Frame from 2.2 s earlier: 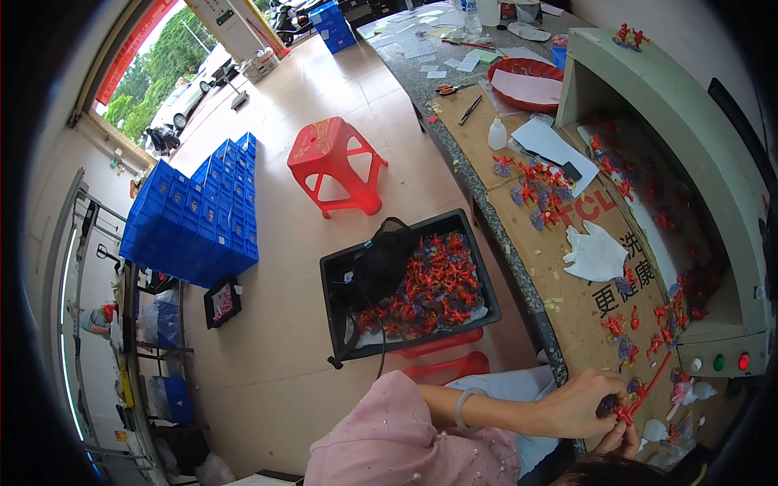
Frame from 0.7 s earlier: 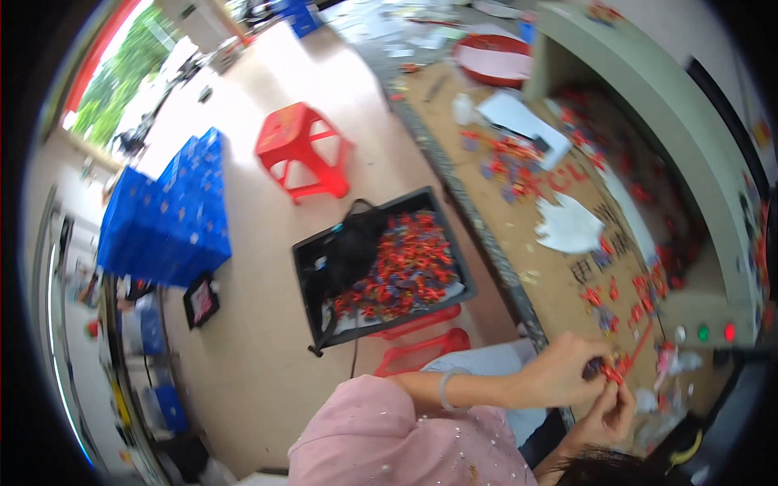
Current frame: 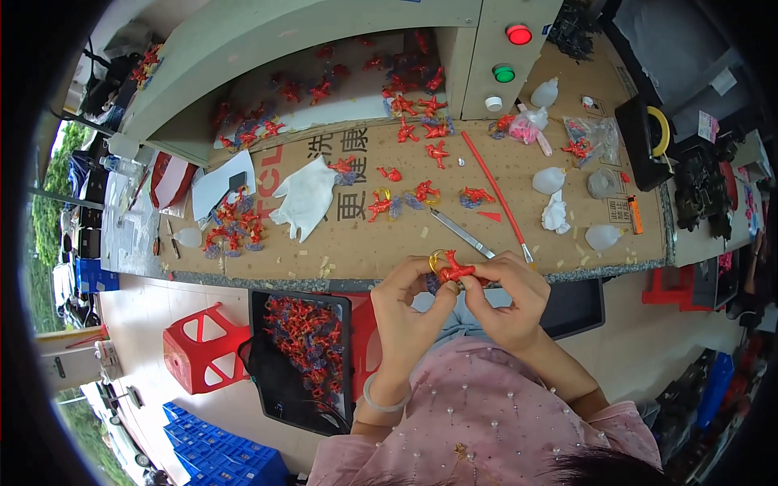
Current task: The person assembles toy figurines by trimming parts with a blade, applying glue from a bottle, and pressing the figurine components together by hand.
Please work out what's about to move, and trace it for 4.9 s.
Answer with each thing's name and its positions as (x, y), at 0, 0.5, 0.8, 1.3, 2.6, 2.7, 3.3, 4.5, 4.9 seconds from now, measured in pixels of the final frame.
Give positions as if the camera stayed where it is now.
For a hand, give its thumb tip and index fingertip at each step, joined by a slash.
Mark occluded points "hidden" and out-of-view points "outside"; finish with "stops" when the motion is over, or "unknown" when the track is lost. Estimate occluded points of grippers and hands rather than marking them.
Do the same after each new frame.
red toy figurine with yellow ring and blue base: (450, 271) (448, 261) (453, 258) (466, 264) (473, 270) (473, 270) (482, 263) (487, 262) (487, 259)
left hand: (450, 285)/(447, 267) (447, 273)/(448, 262) (453, 269)/(456, 260) (466, 275)/(470, 266) (461, 281)/(468, 271) (461, 281)/(467, 271) (454, 262)/(480, 254) (487, 290)/(468, 248) (484, 286)/(472, 249)
right hand: (470, 277)/(475, 267) (467, 268)/(471, 258) (469, 262)/(472, 258) (479, 256)/(483, 262) (488, 258)/(488, 253) (487, 259)/(487, 253) (506, 248)/(501, 247) (505, 256)/(496, 245) (504, 252)/(498, 240)

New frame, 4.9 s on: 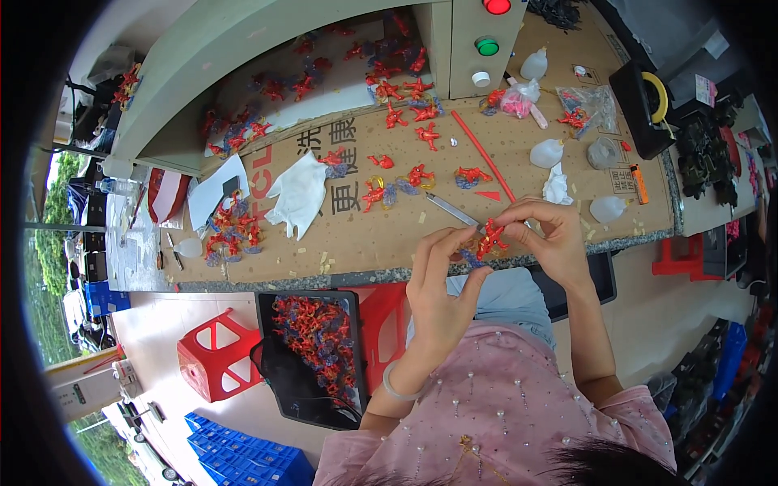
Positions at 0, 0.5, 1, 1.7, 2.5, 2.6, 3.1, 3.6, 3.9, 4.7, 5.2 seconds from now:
red toy figurine with yellow ring and blue base: (489, 241) (488, 243) (490, 249) (490, 255) (475, 251) (473, 252) (476, 253) (474, 251) (483, 257) stops
left hand: (489, 269)/(471, 231) (488, 269)/(474, 233) (489, 273)/(480, 236) (479, 270)/(501, 249) (476, 261)/(481, 245) (476, 262)/(479, 249) (478, 263)/(482, 251) (478, 261)/(483, 249) (475, 261)/(491, 256) (475, 259)/(495, 259) (464, 255)/(490, 259)
right hand: (506, 232)/(499, 220) (506, 233)/(500, 221) (504, 236)/(497, 226) (500, 240)/(504, 238) (493, 251)/(494, 243) (492, 255)/(492, 244) (495, 254)/(495, 243) (494, 252)/(495, 241) (491, 249)/(496, 247) (494, 241)/(500, 246) (513, 239)/(487, 228)

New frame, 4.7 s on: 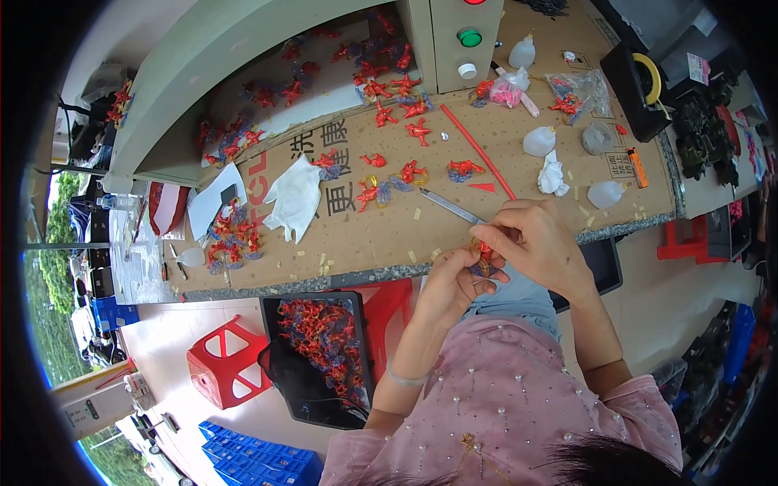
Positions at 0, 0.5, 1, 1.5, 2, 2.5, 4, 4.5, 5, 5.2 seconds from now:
red toy figurine with yellow ring and blue base: (483, 255) (478, 253) (481, 250) (471, 233) (476, 232) (480, 242) (468, 241) stops
left hand: (472, 253)/(493, 251) (460, 248)/(486, 252) (442, 240)/(502, 259) (456, 249)/(451, 244) (456, 244)/(458, 234) (461, 253)/(464, 243) (453, 253)/(453, 243) (453, 252)/(452, 241) (453, 251)/(453, 240) (450, 251)/(447, 237)
right hand: (489, 233)/(496, 238) (509, 230)/(480, 220) (497, 239)/(485, 231) (485, 240)/(485, 230) (489, 244)/(494, 231) (493, 254)/(499, 241) unknown

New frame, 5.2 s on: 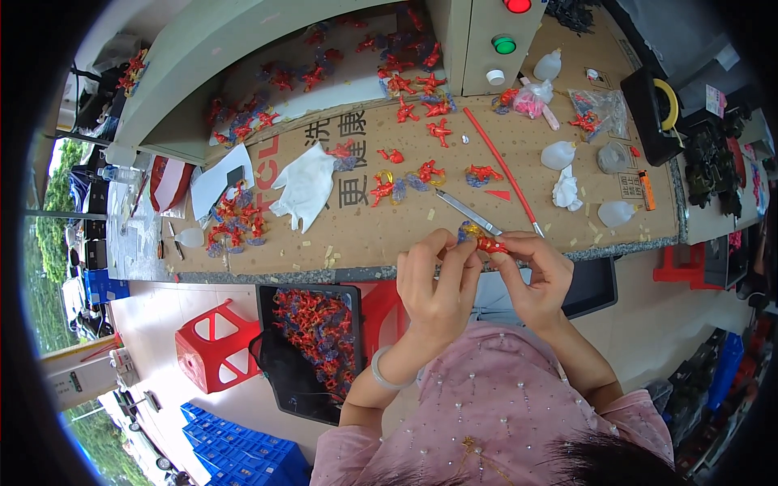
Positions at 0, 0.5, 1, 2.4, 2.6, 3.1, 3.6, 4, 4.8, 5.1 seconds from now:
red toy figurine with yellow ring and blue base: (484, 242) (492, 249) (488, 266) (476, 273) (479, 273) (487, 273) (383, 277) hidden hidden hidden
left hand: (464, 256)/(464, 241) (454, 258)/(453, 219) (484, 290)/(483, 230) (475, 272)/(471, 256) (476, 276)/(473, 259) (482, 275)/(482, 258) (381, 284)/(374, 273) (312, 335)/(296, 334) (379, 9)/(373, 2) (390, 16)/(383, 8)
right hand: (498, 253)/(503, 241) (502, 243)/(499, 233) (498, 248)/(484, 236) (500, 273)/(493, 264) (505, 271)/(495, 265) (512, 270)/(502, 266) (534, 240)/(528, 214) (523, 224)/(518, 205) (497, 229)/(489, 219) (502, 226)/(493, 215)

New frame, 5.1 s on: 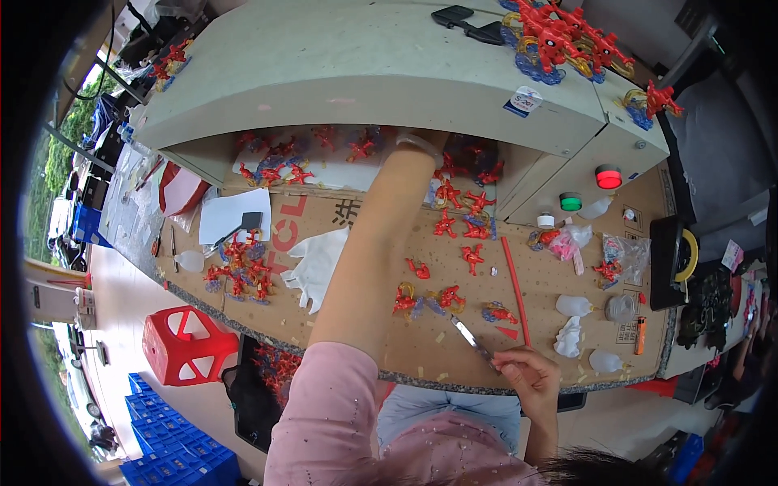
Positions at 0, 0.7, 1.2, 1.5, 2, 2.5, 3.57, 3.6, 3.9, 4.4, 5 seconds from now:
red toy figurine with yellow ring and blue base: hidden (475, 365) (464, 394) (466, 399) (468, 402) (472, 410) (478, 409) stops
left hand: (460, 101)/(455, 88) (477, 394)/(480, 381) (462, 405)/(463, 383) (463, 408)/(465, 399) (465, 412)/(468, 402) (458, 401)/(481, 406) (471, 417)/(470, 382) (471, 417)/(470, 382) (470, 417)/(470, 382) (466, 408)/(471, 380) (464, 409)/(475, 383)
right hand: (503, 367)/(499, 356) (503, 369)/(498, 344) (481, 394)/(478, 384) (481, 395)/(477, 389) (483, 395)/(476, 389) (477, 408)/(472, 396) (484, 392)/(479, 385) (484, 392)/(480, 384) (482, 392)/(483, 377) (498, 386)/(499, 376) (488, 388)/(490, 379)

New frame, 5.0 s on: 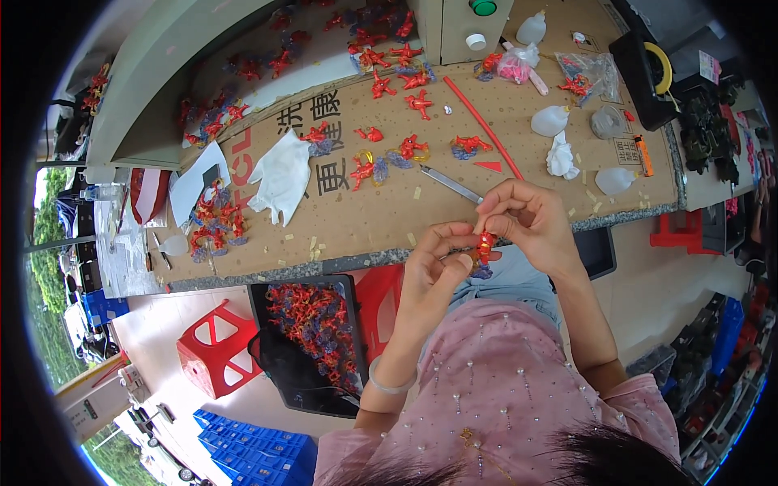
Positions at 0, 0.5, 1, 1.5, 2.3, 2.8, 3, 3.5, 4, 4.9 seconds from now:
red toy figurine with yellow ring and blue base: (484, 252) (482, 254) (481, 253) (464, 246) (477, 262) (490, 257) (506, 247) (494, 236) (489, 243) (489, 246)
translucent glue bottle with yellow tip: (614, 180) (614, 180) (614, 180) (614, 180) (614, 180) (614, 180) (614, 180) (582, 226) (564, 234) (557, 239)
left hand: (466, 257)/(469, 227) (481, 261)/(488, 248) (480, 264)/(483, 256) (457, 250)/(473, 241) (489, 274)/(465, 233) (493, 261)/(481, 231) (513, 259)/(503, 221) (505, 247)/(492, 211) (493, 251)/(489, 220) (495, 251)/(489, 224)
right hand: (483, 223)/(482, 211) (477, 231)/(477, 214) (479, 234)/(476, 215) (484, 238)/(482, 231) (491, 241)/(488, 233) (598, 212)/(624, 193) (612, 189)/(640, 175) (590, 240)/(584, 191) (560, 252)/(552, 218) (542, 256)/(551, 224)

